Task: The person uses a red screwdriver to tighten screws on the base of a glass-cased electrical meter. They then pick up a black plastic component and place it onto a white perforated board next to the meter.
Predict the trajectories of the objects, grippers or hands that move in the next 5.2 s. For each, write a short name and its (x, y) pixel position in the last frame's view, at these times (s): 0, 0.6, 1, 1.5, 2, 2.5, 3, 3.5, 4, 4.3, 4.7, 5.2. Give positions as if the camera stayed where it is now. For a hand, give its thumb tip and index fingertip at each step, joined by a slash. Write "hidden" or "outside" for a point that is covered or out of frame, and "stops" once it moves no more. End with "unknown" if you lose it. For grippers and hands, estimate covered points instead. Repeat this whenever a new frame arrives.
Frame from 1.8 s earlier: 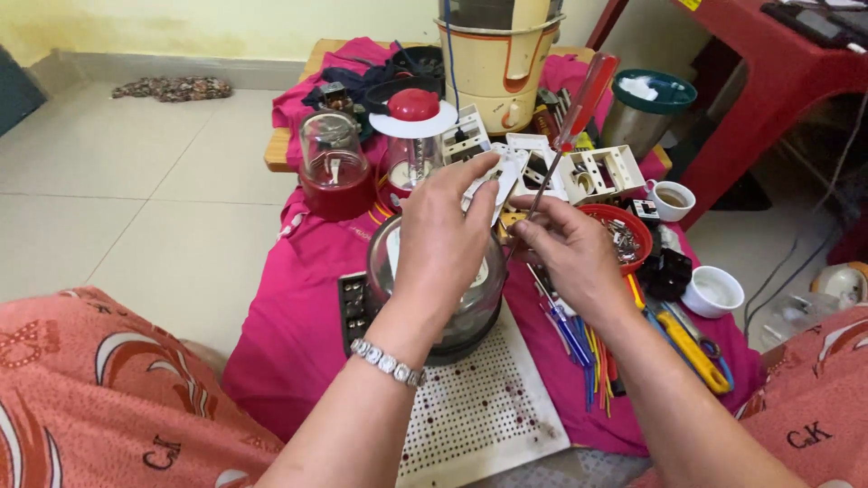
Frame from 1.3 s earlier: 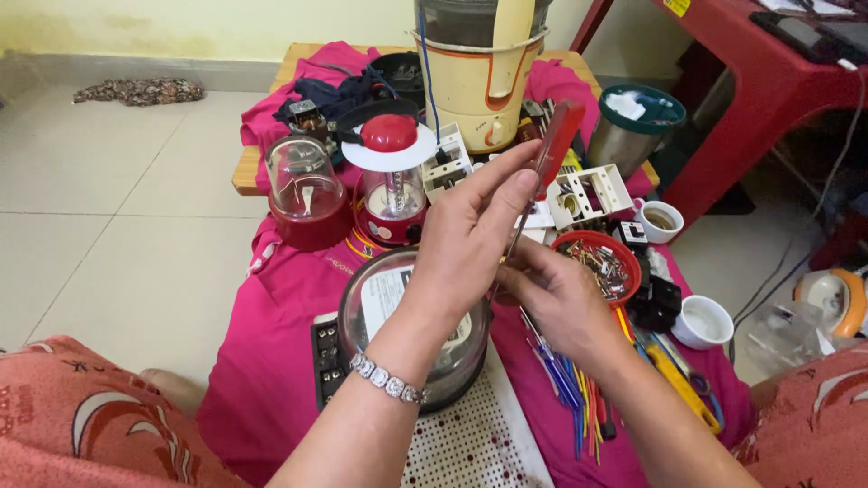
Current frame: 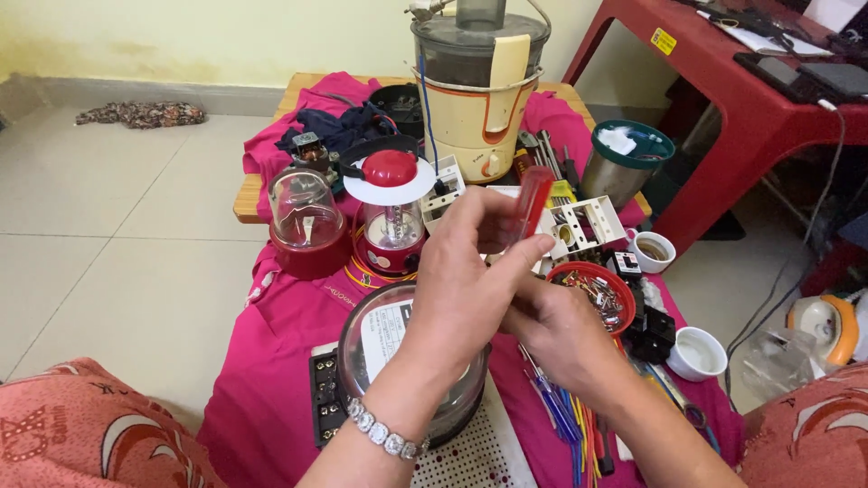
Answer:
red-handled screwdriver: (525, 226) (515, 227) (525, 234) (515, 236) (523, 243) (570, 197) (532, 197) (386, 250) (373, 263) (358, 267) (363, 264) (344, 267)
left hand: (540, 246)/(520, 223) (533, 256)/(519, 227) (528, 263)/(523, 211) (520, 265)/(522, 222) (556, 276)/(518, 243) (341, 305)/(340, 288) (333, 384)/(337, 360) (297, 371)/(306, 350) (331, 391)/(336, 373) stops
right hand: (502, 316)/(495, 306) (502, 323)/(487, 298) (505, 317)/(497, 298) (506, 319)/(496, 307) (510, 317)/(510, 318) (529, 284)/(520, 260) (483, 295)/(488, 252) (349, 324)/(348, 317) (348, 326)/(351, 320) (342, 329)/(346, 322) (345, 326)/(349, 319) (337, 335)/(339, 329)

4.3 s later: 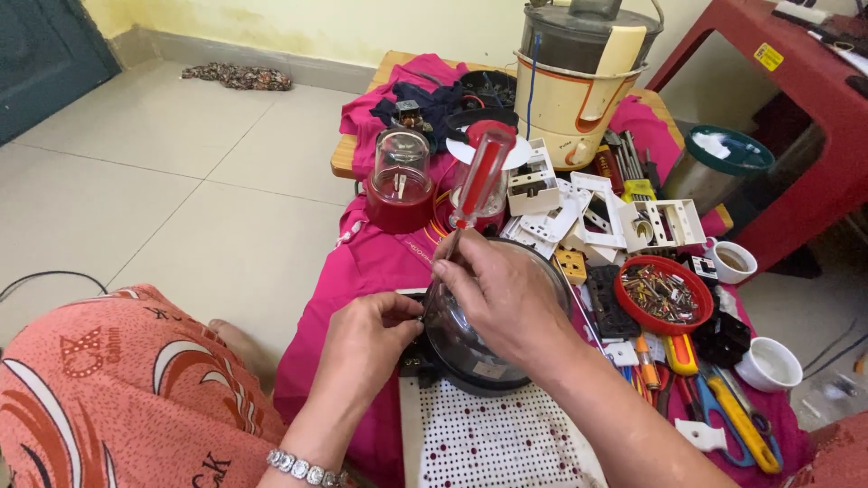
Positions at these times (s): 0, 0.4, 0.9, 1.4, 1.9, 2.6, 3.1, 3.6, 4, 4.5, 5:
red-handled screwdriver: (467, 214) (470, 213) (451, 214) (444, 201) (428, 201) (434, 206) (427, 207) (434, 212) (433, 211) (409, 214) (406, 222)
right hand: (445, 268)/(447, 265) (447, 267)/(448, 263) (438, 274)/(437, 271) (426, 217)/(440, 202) (434, 215)/(439, 137) (427, 227)/(410, 185) (414, 230)/(407, 176) (410, 232)/(408, 172) (418, 235)/(420, 178) (404, 243)/(413, 201) (391, 252)/(394, 199)

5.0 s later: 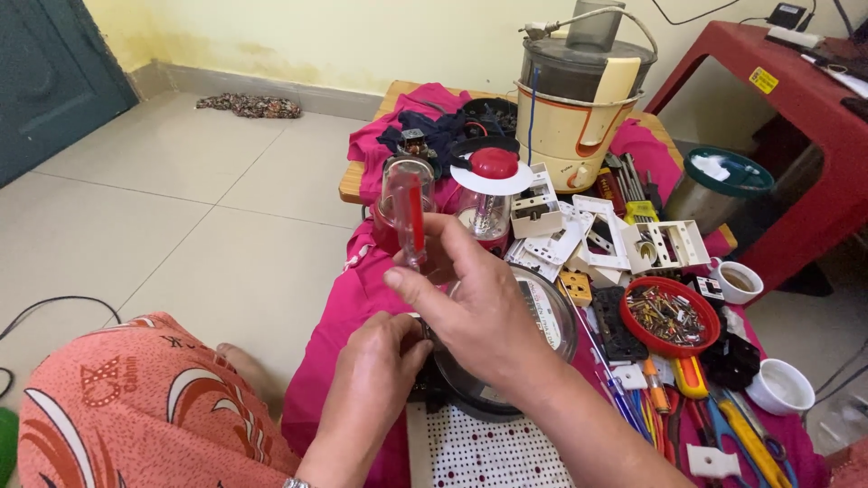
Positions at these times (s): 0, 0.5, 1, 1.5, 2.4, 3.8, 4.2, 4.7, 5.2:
red-handled screwdriver: (412, 249) (417, 244) (424, 242) (426, 241) (449, 231) (455, 234) (456, 231) (456, 232) (451, 239)
right hand: (398, 280)/(400, 227) (406, 271)/(404, 235) (410, 267)/(408, 243) (414, 268)/(408, 238) (439, 256)/(430, 228) (437, 255)/(436, 238) (437, 254)/(438, 239) (439, 255)/(437, 236) (442, 267)/(434, 236)

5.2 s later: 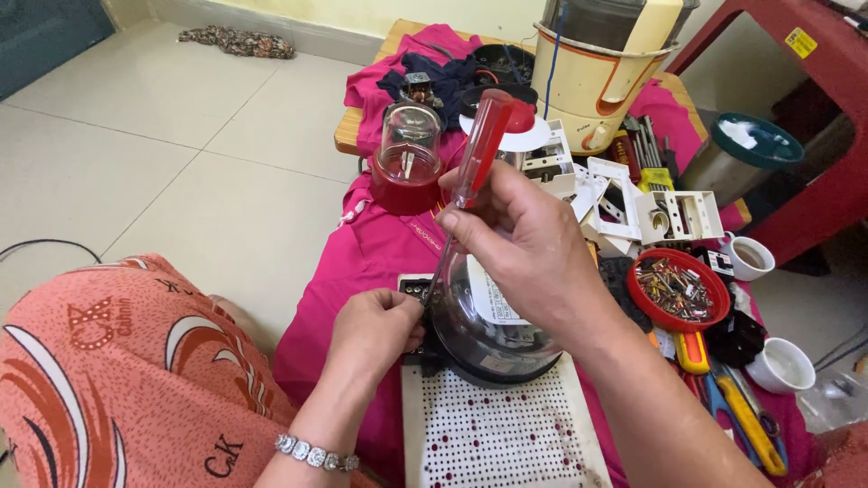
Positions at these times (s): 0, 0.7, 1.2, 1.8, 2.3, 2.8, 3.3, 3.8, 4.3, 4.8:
red-handled screwdriver: (465, 194) (471, 189) (479, 190) (470, 192) (472, 190) (455, 198) (492, 195) (491, 189) (486, 201) (484, 199)
left hand: (412, 308)/(423, 317) (413, 309)/(424, 312) (410, 305)/(422, 311) (410, 306)/(422, 312) (412, 308)/(423, 311) (420, 319)/(424, 313) stops
right hand: (453, 223)/(446, 190) (456, 217)/(457, 182) (455, 213)/(453, 169) (450, 230)/(446, 196) (449, 221)/(457, 199) (435, 231)/(436, 198) (466, 235)/(454, 215) (466, 229)/(458, 205) (464, 237)/(456, 201) (460, 238)/(458, 208)

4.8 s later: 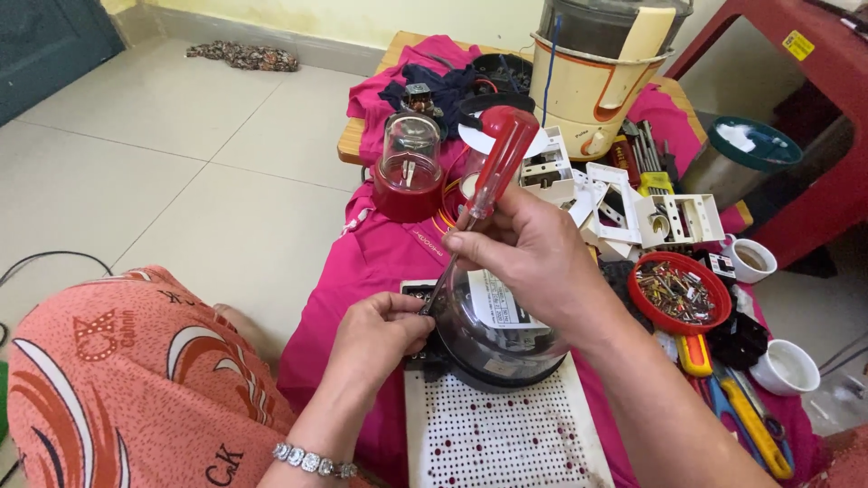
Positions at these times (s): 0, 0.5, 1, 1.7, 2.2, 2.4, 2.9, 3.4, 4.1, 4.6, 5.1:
red-handled screwdriver: (481, 207) (478, 205) (479, 206) (492, 204) (468, 201) (468, 199) (457, 193) (458, 195) (463, 194) (450, 199) (452, 200)
right hand: (459, 246)/(456, 217) (459, 245)/(450, 231) (447, 247)/(454, 220) (446, 205)/(468, 188) (444, 219)/(437, 161) (455, 222)/(441, 152) (441, 208)/(436, 161) (438, 211)/(434, 162) (443, 213)/(438, 164) (439, 228)/(432, 165) (431, 230)/(429, 170)

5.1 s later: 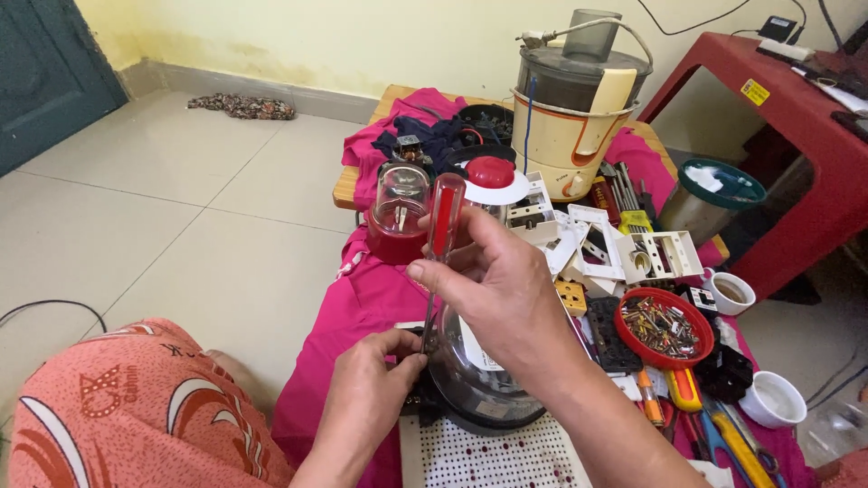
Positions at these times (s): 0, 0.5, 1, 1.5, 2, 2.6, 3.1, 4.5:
red-handled screwdriver: (439, 249) (439, 254) (430, 256) (431, 257) (431, 259) (435, 263) (425, 263) (436, 248)
right hand: (421, 278)/(418, 223) (442, 276)/(418, 195) (422, 278)/(402, 214) (424, 279)/(404, 215) (418, 286)/(405, 215) (407, 288)/(419, 257) (419, 293)/(418, 258) (423, 273)/(425, 244)

